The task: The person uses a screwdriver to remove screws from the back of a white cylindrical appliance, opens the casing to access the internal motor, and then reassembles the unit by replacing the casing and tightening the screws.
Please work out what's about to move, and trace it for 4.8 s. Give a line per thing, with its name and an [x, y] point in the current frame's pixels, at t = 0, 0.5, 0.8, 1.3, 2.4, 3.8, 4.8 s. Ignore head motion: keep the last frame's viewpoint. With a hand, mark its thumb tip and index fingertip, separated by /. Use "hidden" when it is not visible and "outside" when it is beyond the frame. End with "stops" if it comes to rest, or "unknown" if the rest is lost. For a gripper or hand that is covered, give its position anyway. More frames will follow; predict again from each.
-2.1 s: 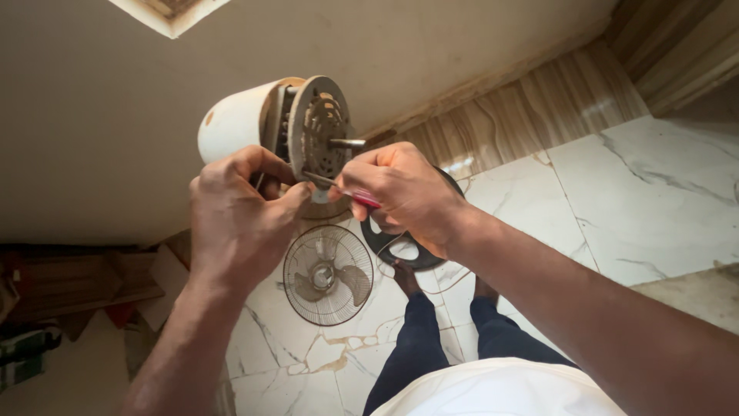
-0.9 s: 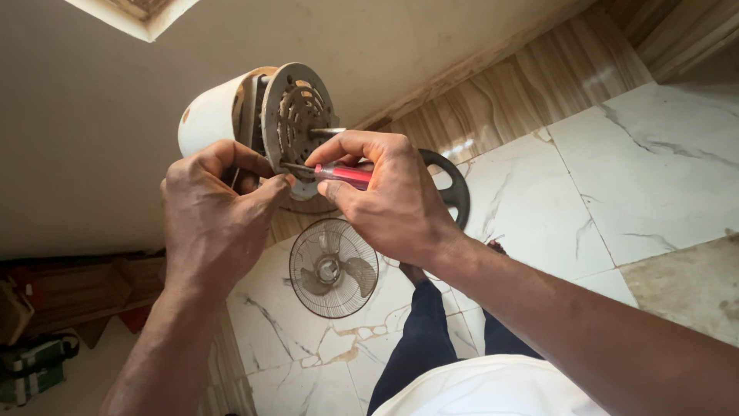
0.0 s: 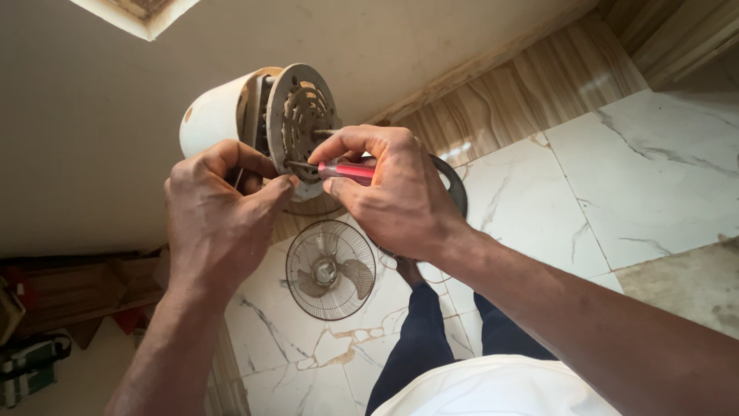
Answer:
red-handled screwdriver: [338, 171] [334, 174] [314, 172] [315, 175] [314, 175] [341, 191] [300, 186]
right hand: [328, 184]/[316, 170] [320, 155]/[325, 195] [319, 167]/[330, 186] [318, 176]/[334, 212] [317, 167]/[323, 192] [320, 188]/[315, 197] [321, 186]/[316, 205]

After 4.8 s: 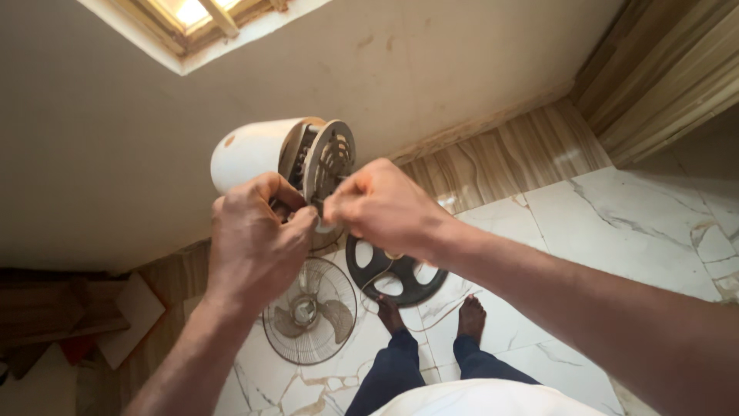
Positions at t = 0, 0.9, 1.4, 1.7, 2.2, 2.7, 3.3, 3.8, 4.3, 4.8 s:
red-handled screwdriver: [323, 209] [361, 218] [364, 204] [343, 199] [353, 203] [350, 201] [335, 200] [333, 200] [342, 199] [349, 205]
right hand: [342, 211]/[335, 227] [334, 220]/[314, 214] [361, 189]/[342, 211] [362, 206]/[338, 197] [348, 219]/[327, 199] [342, 213]/[324, 197] [338, 202]/[324, 196] [338, 204]/[325, 191] [351, 207]/[351, 212] [348, 196]/[330, 209]

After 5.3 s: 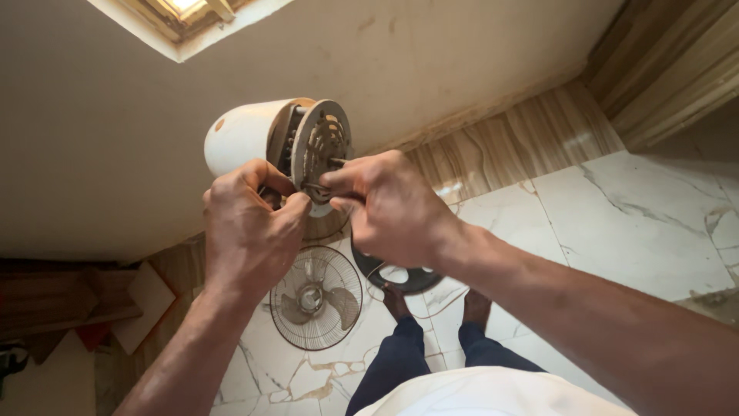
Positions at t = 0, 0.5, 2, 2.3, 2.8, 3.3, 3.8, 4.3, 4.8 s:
red-handled screwdriver: [326, 191] [344, 203] [344, 196] [349, 203] [343, 206] [347, 197] [341, 183] [318, 179] [320, 174]
fan motor with grey vented plate: [321, 149] [321, 148] [325, 149] [325, 150] [327, 147] [334, 144] [334, 142] [325, 142] [330, 136]
left hand: [299, 192]/[290, 195] [302, 190]/[293, 193] [299, 189]/[291, 193] [300, 188]/[291, 192] [302, 185]/[289, 188] [306, 184]/[295, 187] [309, 182]/[297, 186] [302, 180]/[294, 182] [299, 175]/[293, 179]
right hand: [339, 200]/[317, 179] [326, 210]/[321, 191] [334, 204]/[315, 183] [340, 213]/[321, 194] [332, 212]/[323, 196] [336, 198]/[317, 196] [343, 194]/[347, 196] [325, 174]/[322, 192] [342, 182]/[333, 172]

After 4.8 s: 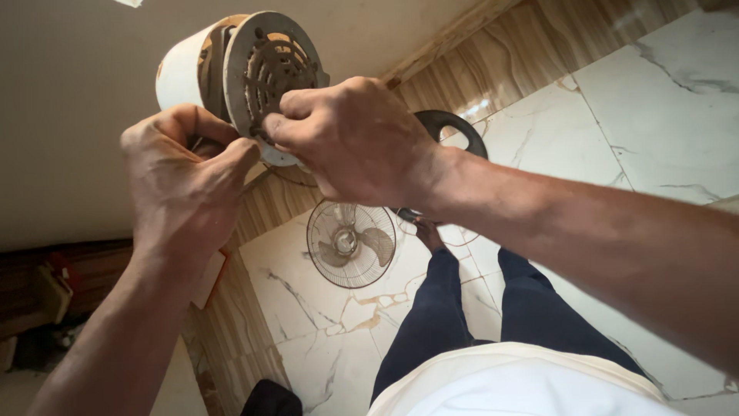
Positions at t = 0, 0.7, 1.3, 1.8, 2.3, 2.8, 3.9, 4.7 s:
red-handled screwdriver: [266, 135] [289, 132] [291, 145] [280, 141] [259, 146] [264, 138] [386, 75] [391, 58]
white cylindrical motor casing: [182, 72] [182, 72] [182, 72] [182, 72] [182, 72] [182, 72] [182, 72] [223, 104]
fan motor with grey vented plate: [274, 81] [275, 89] [268, 92] [277, 94] [266, 96] [275, 96] [311, 107] [333, 86]
left hand: [246, 140]/[241, 146] [250, 148]/[243, 152] [247, 147]/[238, 156] [254, 152]/[244, 163] [243, 152]/[239, 163] [254, 149]/[248, 156] [139, 140]/[150, 138] [141, 95]/[224, 54]
right hand: [297, 141]/[282, 130] [276, 140]/[308, 143] [291, 126]/[288, 154] [288, 147]/[282, 152] [323, 180]/[287, 147] [304, 151]/[272, 130] [356, 93]/[361, 106] [356, 85]/[348, 80]

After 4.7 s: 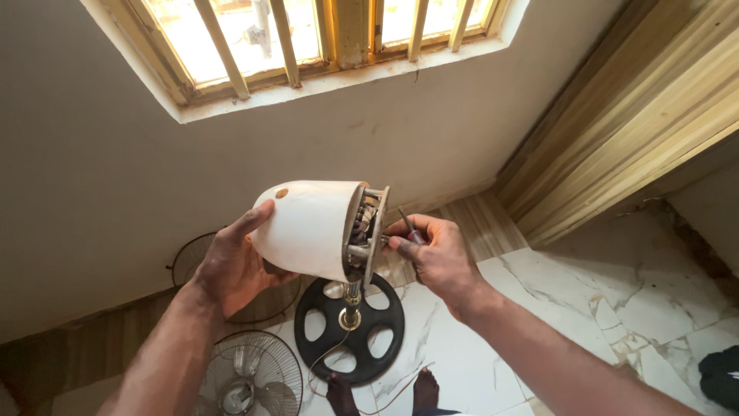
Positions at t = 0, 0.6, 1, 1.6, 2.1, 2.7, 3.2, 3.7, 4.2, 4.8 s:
red-handled screwdriver: [413, 231] [408, 207] [408, 205] [412, 202] [423, 189] [381, 178] [380, 170] [390, 170] [388, 155] [382, 160]
white cylindrical motor casing: [307, 226] [316, 225] [318, 228] [322, 228] [326, 228] [319, 225] [332, 229] [339, 234] [347, 225] [345, 230]
fan motor with grey vented plate: [373, 236] [377, 220] [380, 220] [389, 217] [383, 217] [373, 216] [384, 213] [381, 209] [380, 187] [371, 186]
left hand: [267, 206]/[290, 195] [275, 220]/[297, 208] [277, 234]/[292, 216] [286, 246]/[282, 208] [274, 230]/[296, 220] [298, 250]/[281, 200] [319, 248]/[288, 212] [322, 257]/[277, 213] [250, 259]/[263, 251] [265, 253]/[269, 248]
right hand: [389, 239]/[382, 235] [387, 218]/[385, 222] [387, 215]/[388, 219] [391, 208]/[392, 214] [391, 185]/[386, 188] [375, 184]/[360, 184] [378, 181]/[369, 188] [335, 194]/[378, 183] [358, 176]/[376, 173] [356, 182]/[375, 178]

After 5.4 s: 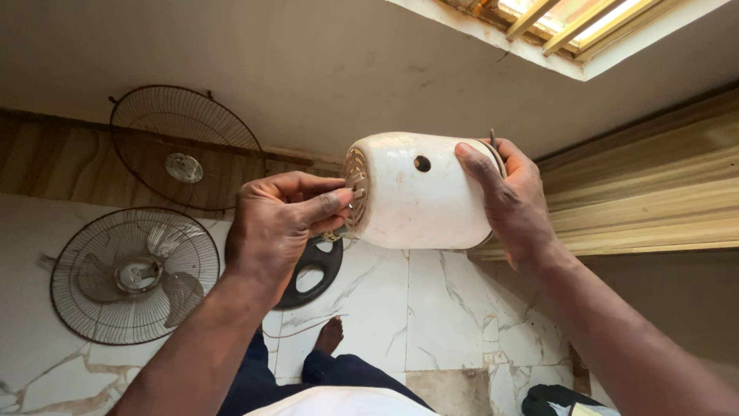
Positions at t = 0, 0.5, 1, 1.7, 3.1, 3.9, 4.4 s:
red-handled screwdriver: [494, 141] [497, 145] [506, 159] [561, 85] [308, 196] stops
fan motor with grey vented plate: [500, 171] [504, 172] [506, 176] [513, 204] hidden hidden hidden
left hand: [346, 194]/[346, 189] [345, 191]/[349, 189] [337, 193]/[345, 189] [327, 184]/[330, 181] [302, 195]/[304, 202] [313, 175]/[315, 195] [330, 196]/[335, 179]
right hand: [464, 151]/[459, 151] [465, 150]/[461, 152] [461, 154]/[468, 150] [552, 79]/[516, 95] [361, 222]/[477, 126] [368, 211]/[473, 131] [373, 212]/[471, 132]

